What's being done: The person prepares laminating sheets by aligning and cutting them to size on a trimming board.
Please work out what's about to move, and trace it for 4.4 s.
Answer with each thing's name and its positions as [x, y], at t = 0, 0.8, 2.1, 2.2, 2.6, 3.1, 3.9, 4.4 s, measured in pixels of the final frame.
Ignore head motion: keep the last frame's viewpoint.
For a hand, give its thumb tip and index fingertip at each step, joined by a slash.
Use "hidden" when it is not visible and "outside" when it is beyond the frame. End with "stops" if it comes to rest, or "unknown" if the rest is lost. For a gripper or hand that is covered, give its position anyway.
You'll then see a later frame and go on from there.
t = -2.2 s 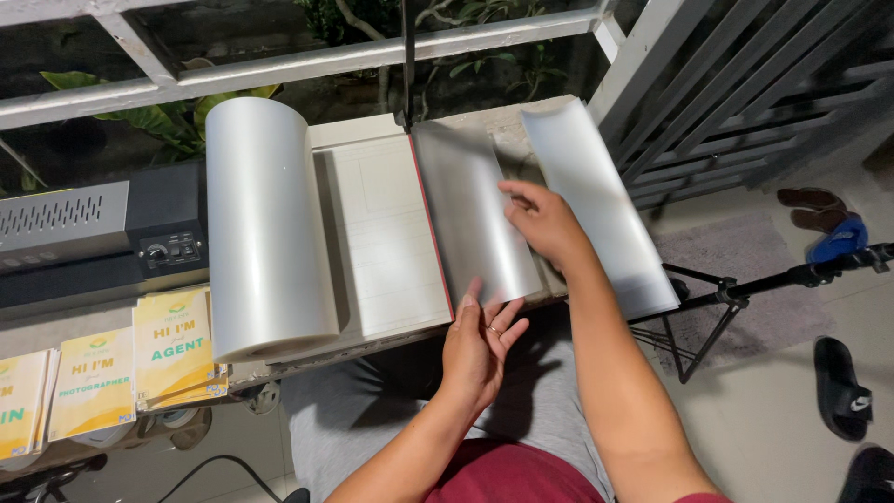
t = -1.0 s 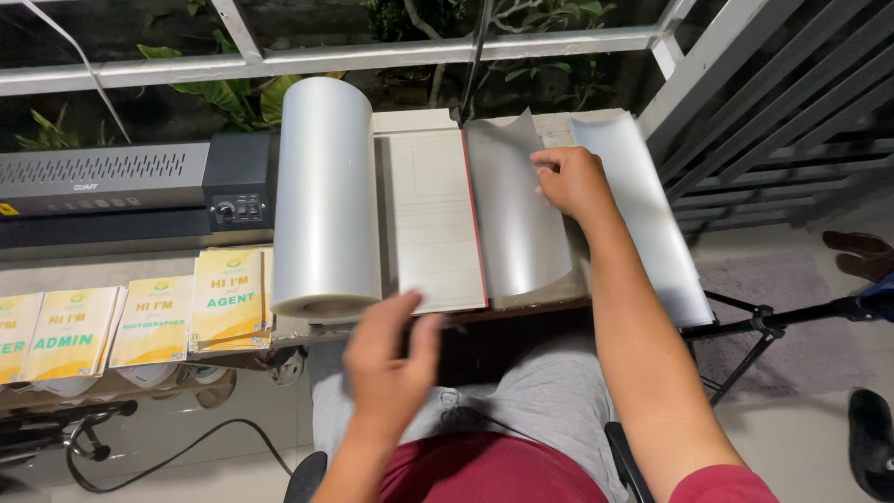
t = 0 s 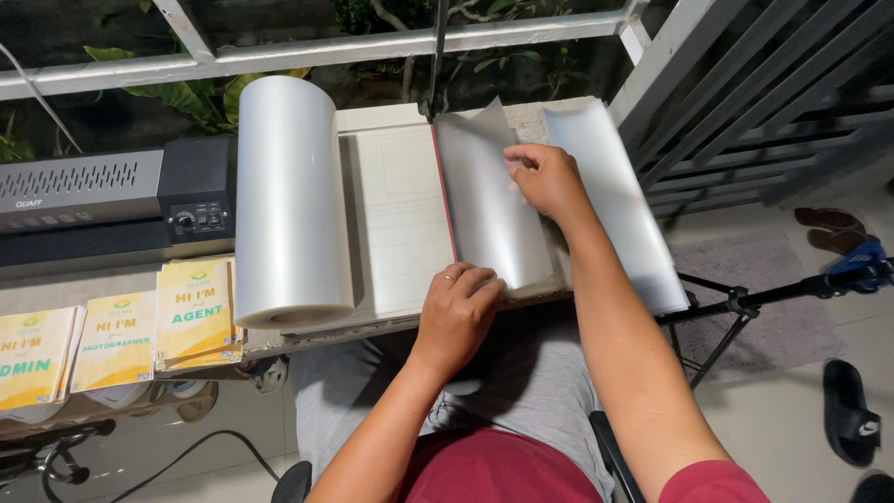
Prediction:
left hand: [503, 293]/[501, 284] [503, 293]/[501, 290] [501, 290]/[500, 286] [500, 291]/[501, 286] [500, 291]/[502, 287] [499, 290]/[502, 290] [300, 320]/[255, 294] [300, 289]/[245, 262]
right hand: [512, 170]/[502, 156] [502, 117]/[504, 96] [499, 108]/[493, 98] [499, 109]/[494, 99] [499, 110]/[492, 100] [497, 113]/[489, 104] [512, 115]/[495, 105] [505, 118]/[496, 104]

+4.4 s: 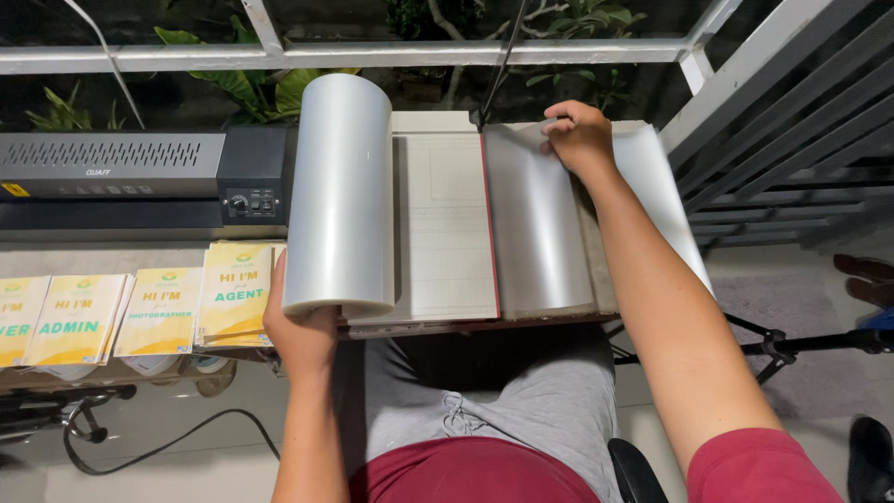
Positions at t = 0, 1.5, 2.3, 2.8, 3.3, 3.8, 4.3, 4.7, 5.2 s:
left hand: [336, 281]/[287, 249] [324, 277]/[281, 255] [320, 275]/[275, 253] [312, 275]/[273, 265] [319, 278]/[284, 259] [325, 278]/[276, 257] [455, 307]/[443, 266] [495, 232]/[490, 206] [484, 198]/[459, 171]

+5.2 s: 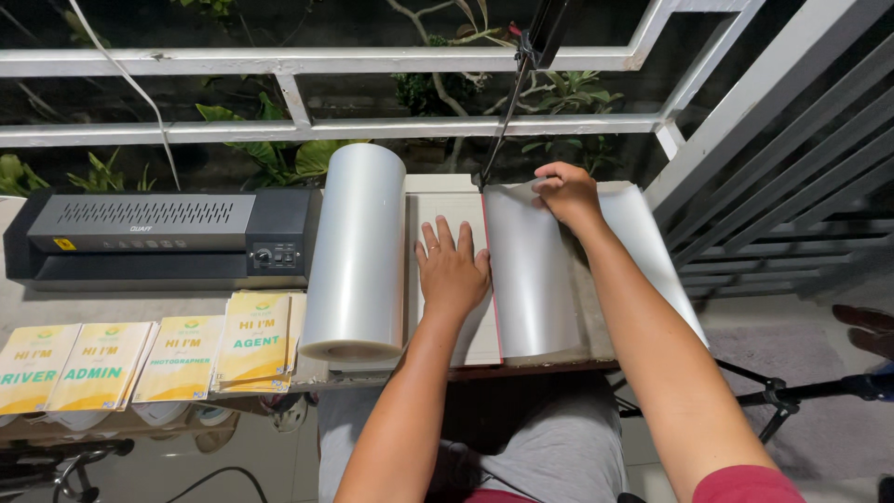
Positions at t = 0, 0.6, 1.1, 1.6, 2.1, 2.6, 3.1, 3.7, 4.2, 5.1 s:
black trimmer blade arm: [525, 59] [525, 59] [525, 59] [525, 59] [525, 59] [525, 59] [518, 174] [511, 289] [505, 319] [507, 323]
translucent laminating sheet: [532, 270] [533, 269] [531, 271] [535, 272] [612, 265] [580, 278] stops
right hand: [539, 191]/[532, 178] [539, 194]/[532, 180] [537, 228]/[561, 203] [559, 257]/[558, 246] [645, 242]/[642, 232] [591, 178]/[591, 167] unknown

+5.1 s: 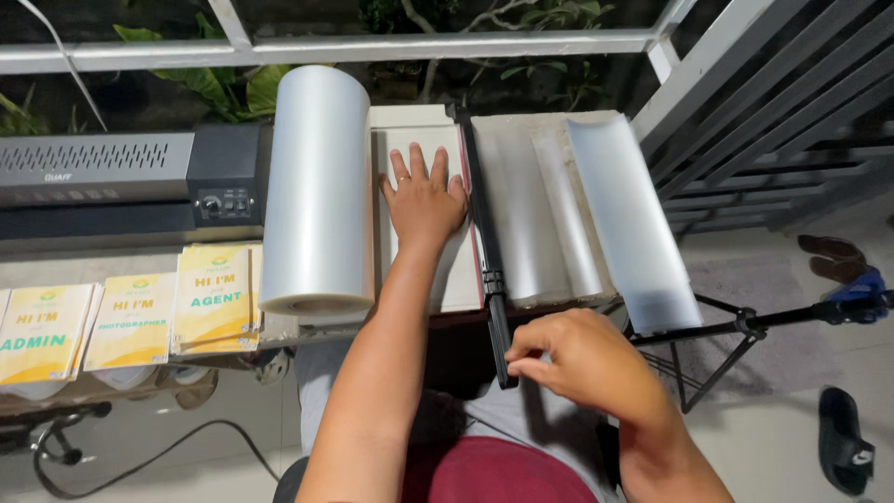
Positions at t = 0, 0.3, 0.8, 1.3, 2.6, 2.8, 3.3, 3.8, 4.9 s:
black trimmer blade arm: [490, 265] [490, 266] [489, 268] [490, 263] [491, 261] [491, 261] [504, 230] hidden [475, 32]
translucent laminating sheet: [520, 217] [520, 217] [520, 217] [520, 217] [633, 208] [634, 222] stops
left hand: [455, 182]/[440, 152] [455, 182]/[439, 152] [456, 175]/[439, 145] [458, 179]/[441, 148] [481, 189]/[467, 158] [458, 236]/[462, 203] [452, 280]/[456, 252] [451, 278]/[456, 254] [287, 275]/[246, 239]
right hand: [513, 371]/[519, 367] [513, 382]/[523, 374] [506, 379]/[523, 373] [504, 386]/[521, 380] [618, 272]/[622, 249] [485, 382]/[479, 322] [504, 322]/[492, 297] unknown

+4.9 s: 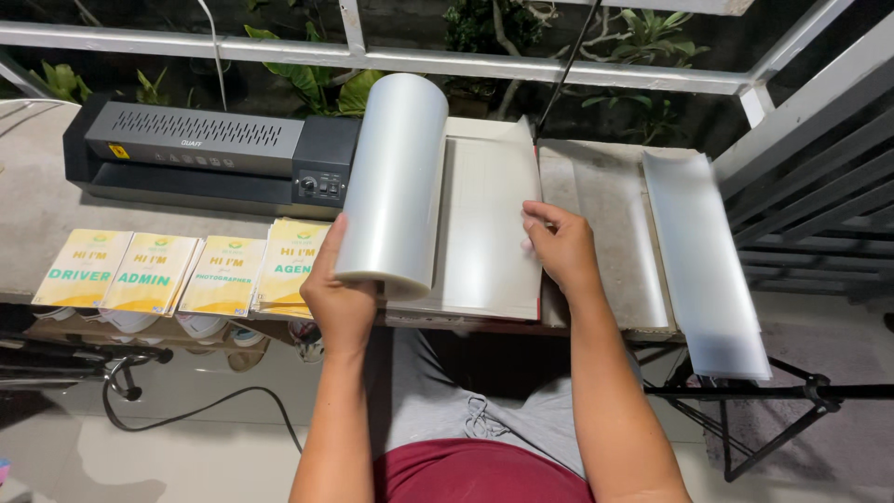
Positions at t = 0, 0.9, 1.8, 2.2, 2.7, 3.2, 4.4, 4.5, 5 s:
roll of laminating film: [395, 186] [449, 194] [456, 195] [454, 192] [458, 191] stops
translucent laminating sheet: [622, 240] [622, 240] [622, 240] [622, 240] [622, 240] [622, 240] [621, 225] [619, 225] [751, 183]
left hand: [369, 259]/[342, 220] [433, 273]/[391, 239] [426, 267]/[418, 232] [425, 261]/[415, 228] [429, 261]/[420, 228] [435, 293]/[432, 234] [456, 297]/[459, 252] stops
right hand: [530, 226]/[527, 209] [611, 248]/[609, 227] [608, 246]/[601, 228] [603, 242]/[597, 225] [630, 231]/[635, 208] [660, 255]/[662, 242] [593, 248]/[628, 220] [601, 246]/[628, 218] [779, 205]/[811, 160]

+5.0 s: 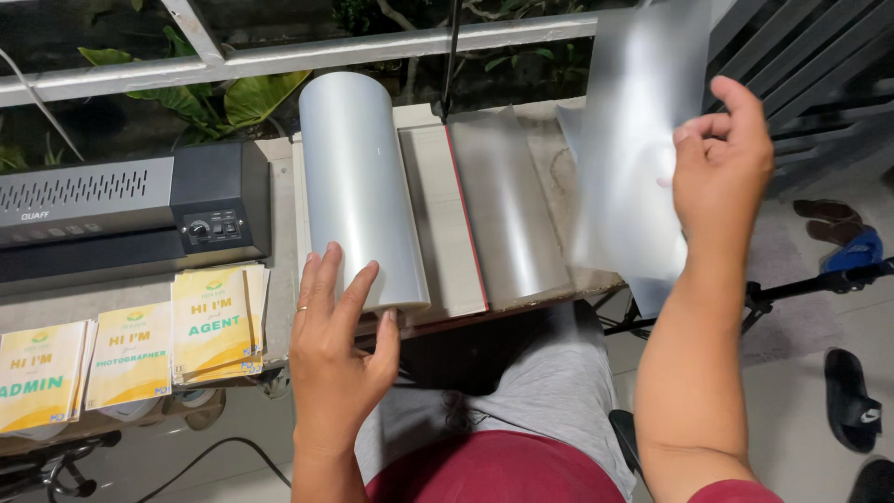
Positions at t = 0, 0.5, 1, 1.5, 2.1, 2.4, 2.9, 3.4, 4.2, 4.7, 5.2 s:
translucent laminating sheet: [640, 147] [520, 215] [516, 210] [511, 210] [512, 209] [513, 211] [510, 210] [510, 212] [524, 218] [549, 217] [539, 209]
left hand: [382, 314]/[374, 270] [384, 313]/[377, 269] [383, 314]/[376, 269] [382, 313]/[375, 268] [383, 312]/[376, 270] [383, 312]/[375, 270] [383, 313]/[374, 270] [382, 314]/[375, 270] [492, 318]/[493, 283] [517, 281]/[482, 241] [513, 285]/[480, 245]
right hand: [682, 138]/[703, 87] [537, 186]/[534, 175] [530, 182]/[527, 172] [530, 183]/[526, 173] [531, 183]/[530, 171] [530, 183]/[529, 171] [529, 185]/[531, 165] [528, 183]/[530, 166] [526, 183]/[530, 165] [525, 182]/[531, 161] [524, 164]/[527, 141]

